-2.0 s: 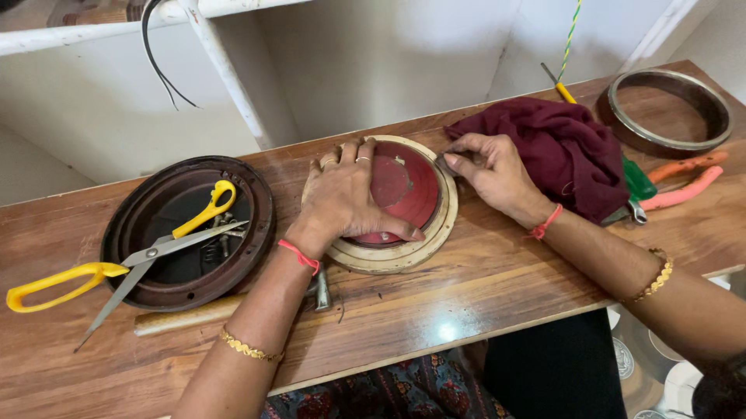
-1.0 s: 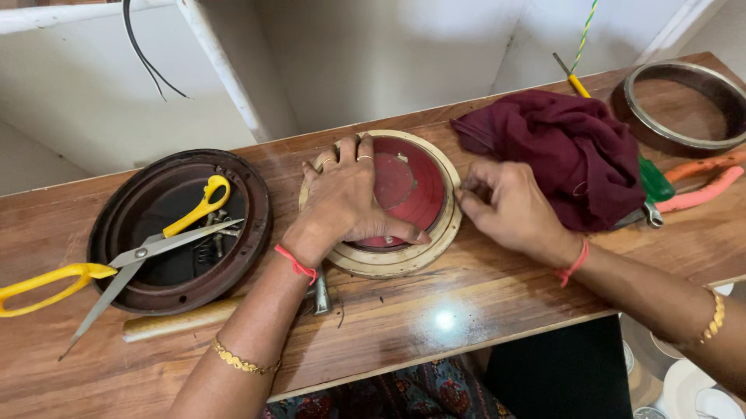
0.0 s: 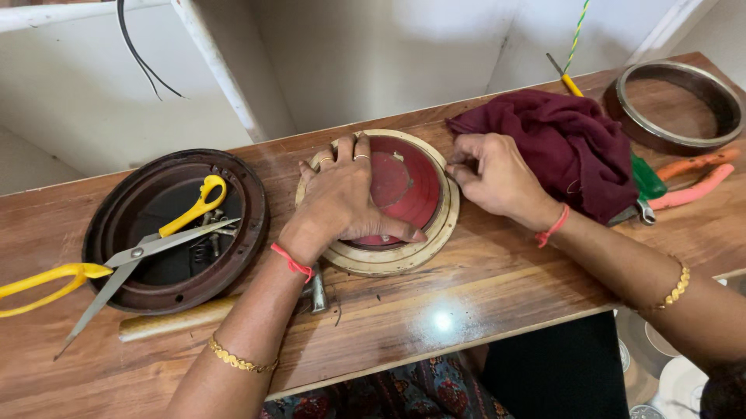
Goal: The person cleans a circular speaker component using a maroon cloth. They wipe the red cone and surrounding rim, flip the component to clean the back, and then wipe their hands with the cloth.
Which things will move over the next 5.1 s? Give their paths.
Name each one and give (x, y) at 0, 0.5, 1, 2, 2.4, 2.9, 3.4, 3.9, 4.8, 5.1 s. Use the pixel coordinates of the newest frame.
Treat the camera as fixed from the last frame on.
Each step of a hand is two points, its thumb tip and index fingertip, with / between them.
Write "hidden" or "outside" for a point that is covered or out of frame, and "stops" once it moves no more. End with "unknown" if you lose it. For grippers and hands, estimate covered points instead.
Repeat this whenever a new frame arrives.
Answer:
small brown piece of sandpaper: (450, 170) (451, 190) (454, 187) (441, 152) (452, 206) (446, 193) (444, 200) (442, 175) (424, 234) hidden
left hand: (418, 249)/(357, 136) (418, 250)/(357, 140) (420, 248)/(357, 138) (419, 250)/(358, 140) (417, 248)/(356, 138) (420, 248)/(357, 138) (420, 249)/(357, 139) (420, 249)/(359, 140) (406, 182)/(361, 133) (405, 176)/(358, 132)
right hand: (455, 168)/(459, 164) (466, 197)/(461, 188) (464, 193)/(459, 186) (444, 156)/(449, 150) (457, 219)/(457, 210) (452, 200)/(449, 191) (458, 208)/(454, 197) (457, 180)/(454, 173) (445, 238)/(429, 235) (397, 259)/(391, 254)

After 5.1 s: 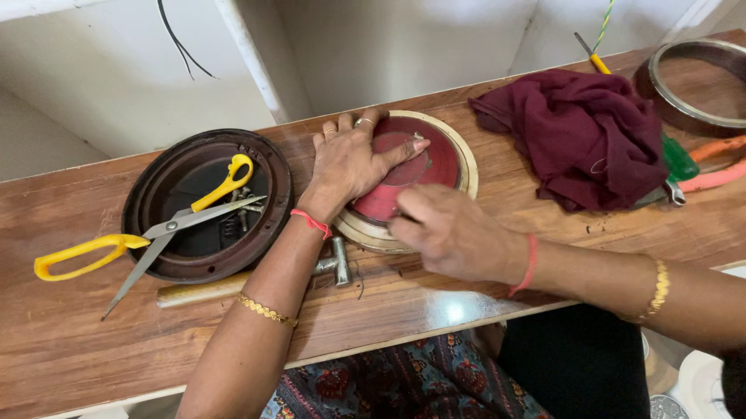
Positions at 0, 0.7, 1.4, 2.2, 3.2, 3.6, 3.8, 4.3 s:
round speaker component with red cone and cream rim: (402, 180) (400, 175) (407, 178) (420, 181) (440, 163) (447, 164) (448, 167) (404, 178)
small brown piece of sandpaper: hidden hidden (343, 218) hidden hidden (439, 193) (474, 117) (402, 118)
left hand: (423, 154)/(376, 112) (421, 152)/(377, 111) (423, 153)/(378, 114) (423, 158)/(379, 116) (419, 152)/(382, 119) (414, 152)/(390, 124) (408, 132)/(390, 121) (391, 119)/(334, 146)
right hand: (414, 234)/(408, 229) (370, 250)/(374, 235) (365, 247)/(369, 233) (367, 240)/(371, 227) (419, 227)/(416, 213) (466, 193)/(453, 179) (481, 109)/(481, 104) (409, 118)/(410, 114)

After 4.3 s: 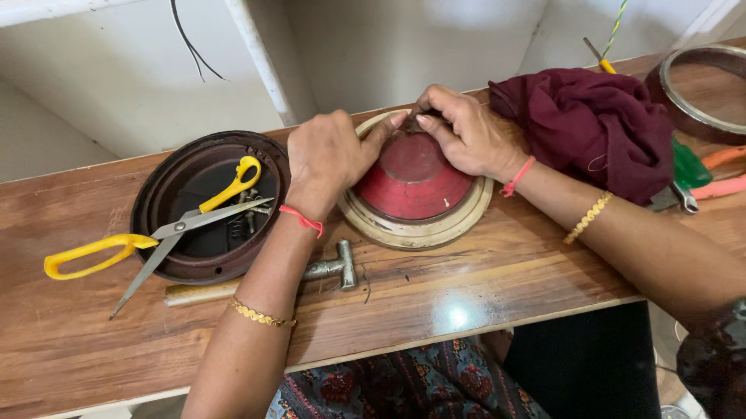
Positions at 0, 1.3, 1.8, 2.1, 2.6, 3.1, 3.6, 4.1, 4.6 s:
small brown piece of sandpaper: (414, 118) (421, 213) (422, 219) (423, 222) (424, 228) (411, 213) (397, 199) (384, 185) (445, 113)
left hand: (403, 119)/(346, 146) (405, 133)/(373, 116) (408, 134)/(373, 118) (409, 135)/(372, 122) (405, 134)/(369, 119) (409, 135)/(371, 121) (405, 133)/(366, 125) (406, 135)/(367, 123) (395, 124)/(349, 139)
right hand: (422, 118)/(422, 114) (441, 238)/(425, 220) (387, 237)/(389, 222) (449, 241)/(434, 224) (449, 242)/(430, 230) (396, 252)/(390, 237) (433, 252)/(428, 242) (406, 192)/(397, 190) (452, 111)/(454, 111)

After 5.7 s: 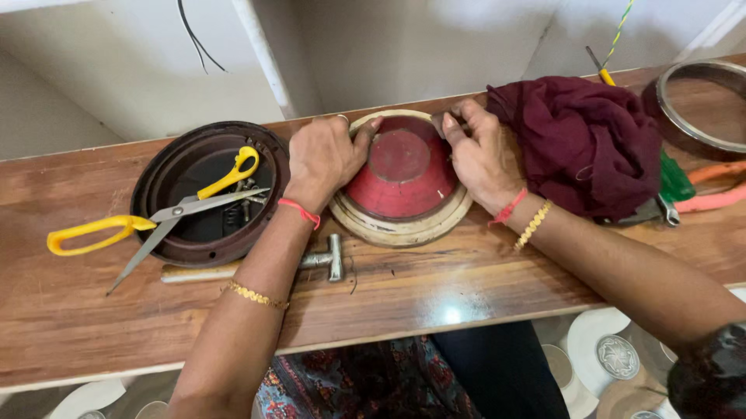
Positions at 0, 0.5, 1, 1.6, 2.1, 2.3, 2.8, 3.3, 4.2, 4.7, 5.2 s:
round speaker component with red cone and cream rim: (400, 177) (404, 166) (386, 188) (370, 177) (369, 175) (370, 177) (369, 177) (368, 177) (387, 182) stops
small brown piece of sandpaper: (439, 121) (415, 94) (453, 139) (452, 172) (451, 179) (451, 158) (452, 167) (458, 157) hidden hidden hidden
left hand: (375, 123)/(341, 144) (391, 128)/(348, 139) (427, 215)/(397, 129) (424, 179)/(368, 115) (422, 182)/(367, 118) (424, 182)/(370, 119) (423, 178)/(367, 119) (408, 172)/(362, 123) (414, 155)/(349, 135) (411, 155)/(348, 131) (410, 155)/(347, 128)
right hand: (449, 123)/(449, 129) (416, 89)/(417, 89) (456, 131)/(450, 124) (455, 164)/(454, 161) (451, 165)/(452, 168) (452, 143)/(452, 148) (452, 152)/(452, 157) (454, 156)/(456, 157) (434, 248)/(423, 243) (462, 233)/(447, 228) (421, 249)/(411, 246)

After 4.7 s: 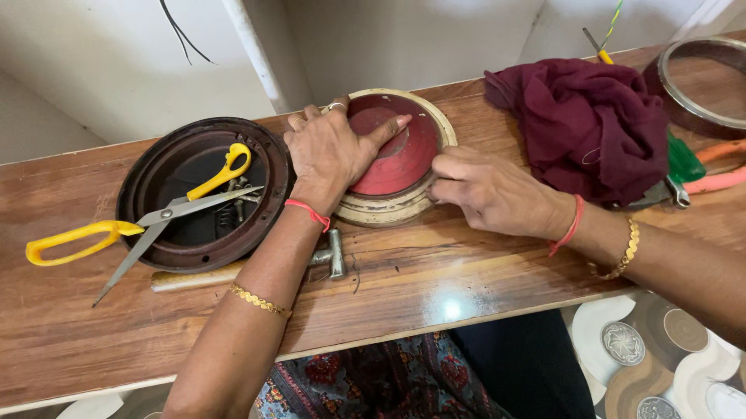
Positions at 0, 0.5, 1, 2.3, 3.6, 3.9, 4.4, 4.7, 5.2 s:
round speaker component with red cone and cream rim: (384, 156) (384, 156) (385, 161) (416, 145) (405, 158) stops
maroon cloth: (585, 126) (585, 126) (585, 126) (585, 126) (585, 126) (577, 128) (463, 154) (473, 148) (511, 157)
small brown piece of sandpaper: hidden hidden (450, 126) (487, 56) (245, 159) stops
left hand: (407, 126)/(339, 106) (406, 126)/(338, 103) (397, 113)/(321, 102) (401, 97)/(336, 94) (366, 99)/(363, 109) (366, 102)/(366, 114) (368, 99)/(365, 118) (362, 101)/(361, 123) (364, 102)/(361, 123)
right hand: (463, 202)/(447, 197) (421, 221)/(411, 219) (454, 121)/(457, 114) (495, 54)/(484, 58) (531, 165)/(524, 145) (538, 120)/(542, 79) (415, 186)/(389, 148) (393, 152)/(369, 122) (455, 124)/(444, 106)

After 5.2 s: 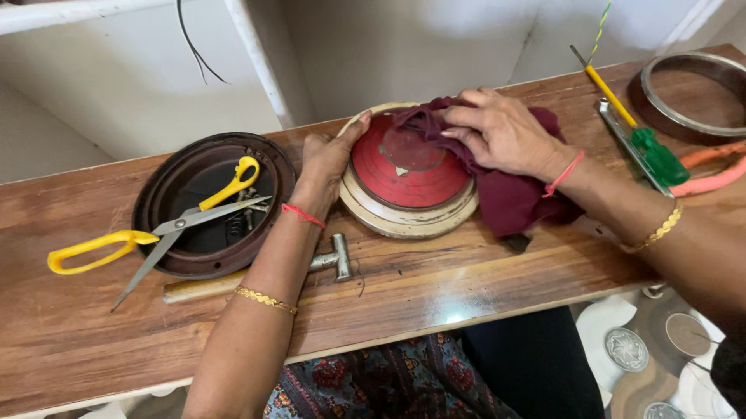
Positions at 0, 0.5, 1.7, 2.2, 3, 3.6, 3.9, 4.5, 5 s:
maroon cloth: (504, 163) (532, 165) (545, 168) (537, 175) (491, 209) (524, 222) (474, 221) (494, 225) (517, 242)
right hand: (450, 134)/(440, 118) (519, 160)/(497, 127) (488, 123)/(484, 95) (458, 137)/(451, 116) (404, 242)/(390, 220) (445, 249)/(426, 239) (378, 235)/(373, 221) (407, 244)/(396, 226) (436, 256)/(407, 228)

